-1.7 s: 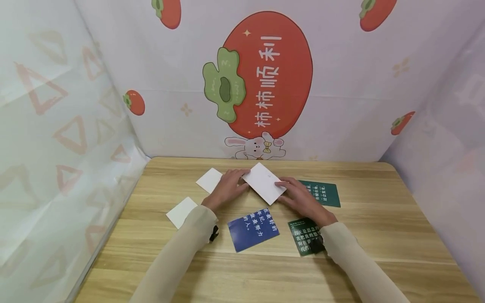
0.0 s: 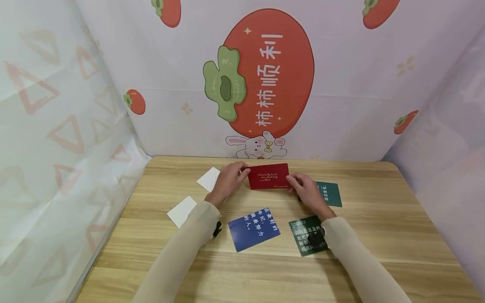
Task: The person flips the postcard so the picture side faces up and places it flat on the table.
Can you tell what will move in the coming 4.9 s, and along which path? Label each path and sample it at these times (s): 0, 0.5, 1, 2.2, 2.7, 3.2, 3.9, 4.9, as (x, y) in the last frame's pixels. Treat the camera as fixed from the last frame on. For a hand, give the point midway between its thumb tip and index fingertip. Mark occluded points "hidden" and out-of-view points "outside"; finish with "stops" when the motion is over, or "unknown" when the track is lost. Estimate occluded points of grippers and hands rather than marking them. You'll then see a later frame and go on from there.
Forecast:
left hand: (250, 170) (248, 172) (249, 176) (245, 177) (238, 180) (230, 178) (218, 182) (205, 189)
right hand: (287, 178) (286, 176) (284, 179) (278, 181) (266, 183) (259, 181) (246, 185) (237, 188)

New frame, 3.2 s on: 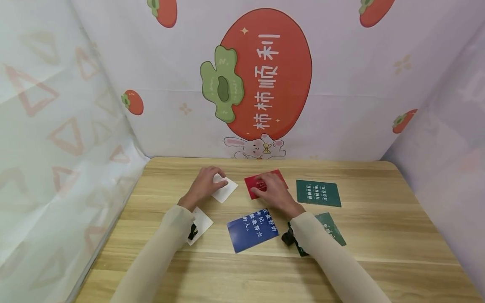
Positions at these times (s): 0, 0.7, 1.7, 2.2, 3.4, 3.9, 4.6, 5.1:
left hand: (225, 181) (213, 184) (199, 191) (199, 192) (202, 189) (201, 189) (200, 189) (197, 185)
right hand: (254, 185) (241, 189) (232, 192) (230, 194) (227, 192) (226, 192) (225, 195) (226, 196)

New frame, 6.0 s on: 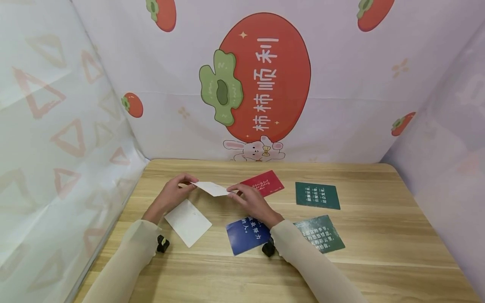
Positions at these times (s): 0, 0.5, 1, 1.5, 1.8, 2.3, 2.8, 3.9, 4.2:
right hand: (227, 195) (228, 192) (229, 191) (232, 189) (233, 186) (233, 188) (231, 188) (229, 192) (231, 193)

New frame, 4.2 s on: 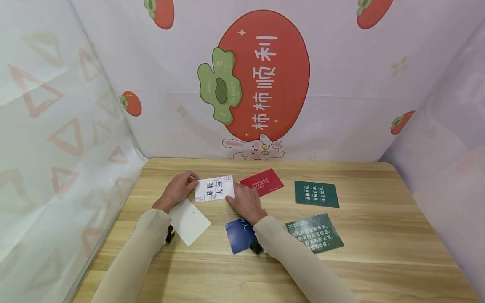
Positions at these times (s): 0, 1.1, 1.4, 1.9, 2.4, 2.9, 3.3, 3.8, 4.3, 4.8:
left hand: (196, 181) (186, 187) (184, 190) (179, 196) (173, 205) (169, 210) (167, 213) (169, 217) stops
right hand: (230, 193) (223, 202) (220, 205) (210, 213) (198, 225) (193, 229) stops

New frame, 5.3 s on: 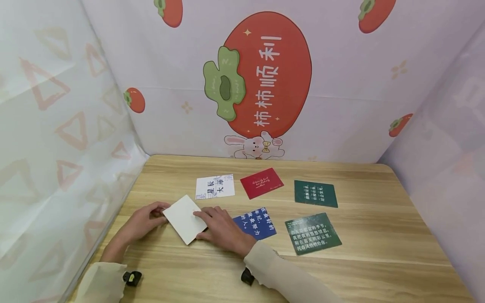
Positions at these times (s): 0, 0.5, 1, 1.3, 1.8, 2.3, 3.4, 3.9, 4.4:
right hand: (193, 226) (195, 226) (197, 224) (198, 223) (200, 225) (203, 227) (204, 212) (204, 215) (205, 219)

